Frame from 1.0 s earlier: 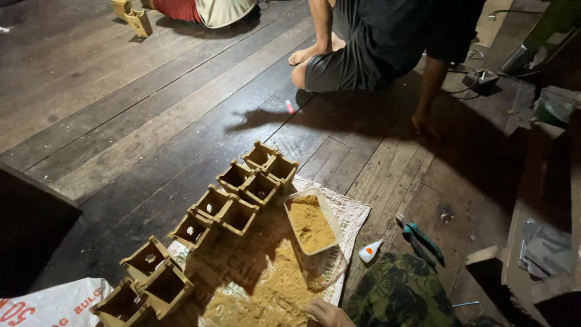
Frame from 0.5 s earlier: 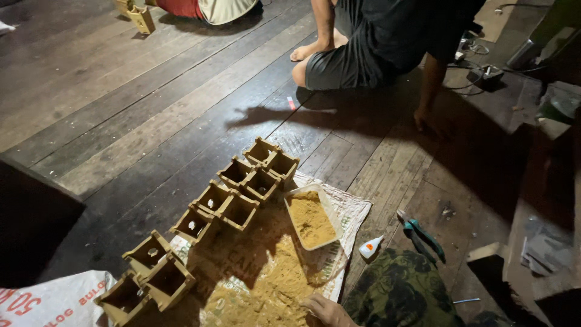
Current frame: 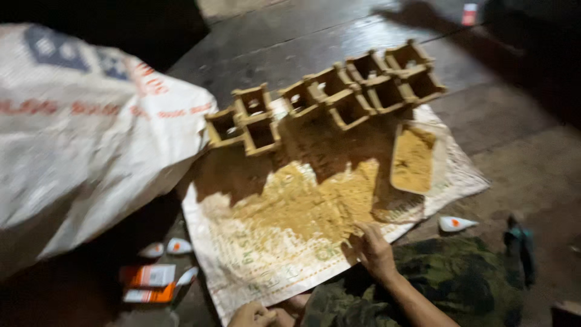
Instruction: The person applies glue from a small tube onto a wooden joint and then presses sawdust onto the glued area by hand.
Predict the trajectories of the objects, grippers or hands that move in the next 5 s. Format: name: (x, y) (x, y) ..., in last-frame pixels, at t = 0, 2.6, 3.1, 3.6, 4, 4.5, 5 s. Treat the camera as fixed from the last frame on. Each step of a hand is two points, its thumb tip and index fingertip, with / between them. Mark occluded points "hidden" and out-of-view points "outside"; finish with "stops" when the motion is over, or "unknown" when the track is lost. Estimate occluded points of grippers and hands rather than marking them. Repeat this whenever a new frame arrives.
right hand: (350, 243)/(356, 225) (365, 223)/(363, 217) (368, 229)/(369, 225) (342, 236)/(345, 221) (294, 270)/(288, 236) (324, 227)/(321, 213) (322, 232)/(317, 221)

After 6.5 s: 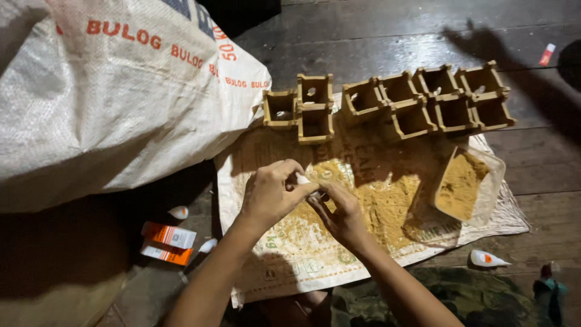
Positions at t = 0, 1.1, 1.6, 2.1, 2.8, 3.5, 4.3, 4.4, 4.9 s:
small white glue bottle with orange label: (306, 184) outside outside (313, 158) (153, 219) hidden hidden hidden hidden
right hand: (305, 198)/(308, 188) outside outside (323, 206)/(319, 194) (296, 240)/(292, 228) (314, 238)/(311, 226) (347, 250)/(343, 240) (350, 247)/(345, 244) (390, 249)/(388, 229)

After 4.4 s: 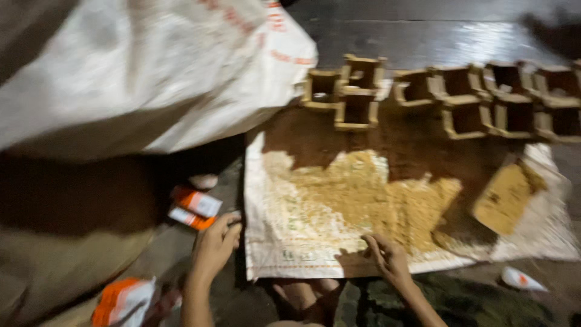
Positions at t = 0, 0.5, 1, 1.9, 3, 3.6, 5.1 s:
clear plastic tub of sawdust: (510, 197) (510, 197) (497, 190) outside outside stops
flat white printed sack mat: (390, 186) (390, 186) (390, 186) (373, 184) (374, 181) (371, 172) (378, 185)
left hand: (239, 232)/(240, 218) (320, 275)/(320, 247) (327, 279)/(329, 267) (326, 244)/(344, 234) (321, 217)/(339, 212) (312, 219)/(336, 208) (284, 265)/(299, 260)
right hand: (365, 241)/(360, 237) (407, 248)/(408, 228) (509, 220)/(505, 224) outside (560, 257)/outside (513, 192)/(537, 169) (304, 222)/(305, 202)

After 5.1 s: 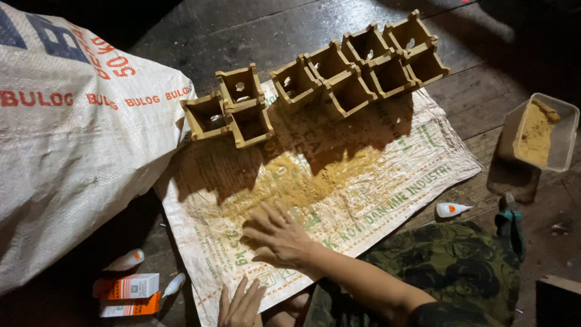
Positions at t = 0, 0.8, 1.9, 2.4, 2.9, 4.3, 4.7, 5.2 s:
clear plastic tub of sawdust: (542, 133) (542, 133) (542, 134) (549, 133) (434, 156) (384, 154) stops
right hand: (250, 254)/(245, 230) (315, 221)/(299, 184) (508, 160)/(520, 155) (521, 156)/(518, 154) (437, 192)/(436, 197) (272, 130)/(269, 133) (270, 123)/(268, 130) (303, 108)/(298, 103)

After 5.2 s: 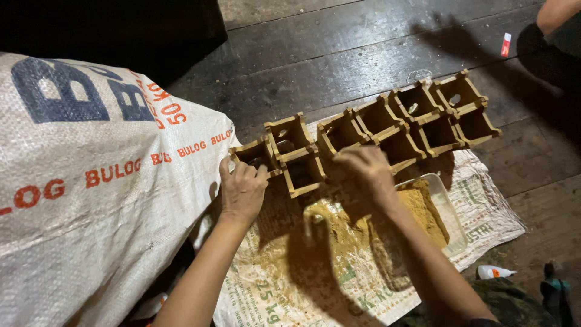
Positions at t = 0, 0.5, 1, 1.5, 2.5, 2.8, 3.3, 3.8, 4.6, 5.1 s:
small open wooden box with a hole: (342, 134) (349, 128) (336, 280) (320, 292) (323, 276) (327, 286) (324, 290) stops
left hand: (263, 183)/(262, 170) (267, 206)/(259, 182) (334, 324)/(339, 295) (320, 311)/(306, 299) (319, 314)/(308, 308) (311, 307)/(295, 298) (322, 305)/(298, 289) (323, 309)/(308, 295) (323, 309)/(313, 300) (323, 308)/(309, 294)
right hand: (347, 163)/(343, 159) (362, 136)/(366, 141) (358, 293)/(348, 291) (413, 247)/(418, 242) (349, 257)/(349, 263) (360, 261)/(352, 263) (352, 273)/(351, 269) (347, 272)/(348, 271) (345, 296)/(355, 271) (345, 293)/(348, 270)

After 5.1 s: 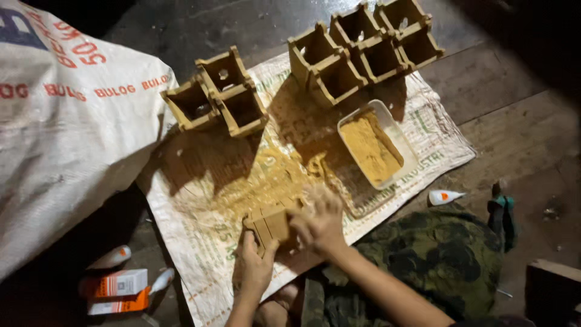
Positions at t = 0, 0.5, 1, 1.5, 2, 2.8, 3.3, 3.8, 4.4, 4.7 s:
small open wooden box with a hole: (273, 224) (275, 222) (271, 223) (271, 223) (272, 223) (272, 224) (271, 224) (275, 220) (293, 217) (291, 218)
left hand: (274, 239)/(262, 229) (272, 237)/(263, 229) (272, 239)/(264, 227) (272, 234)/(253, 227) (273, 235)/(256, 224) (274, 237)/(254, 229) (274, 238)/(267, 233) (272, 240)/(261, 232) (298, 235)/(274, 221) (289, 241)/(270, 222)
right hand: (293, 222)/(293, 200) (308, 189)/(312, 183) (273, 231)/(276, 204) (279, 231)/(276, 210) (282, 226)/(281, 204) (287, 198)/(291, 192) (271, 215)/(277, 196) (315, 171)/(314, 168) (320, 177)/(322, 175) (292, 202)/(295, 203)

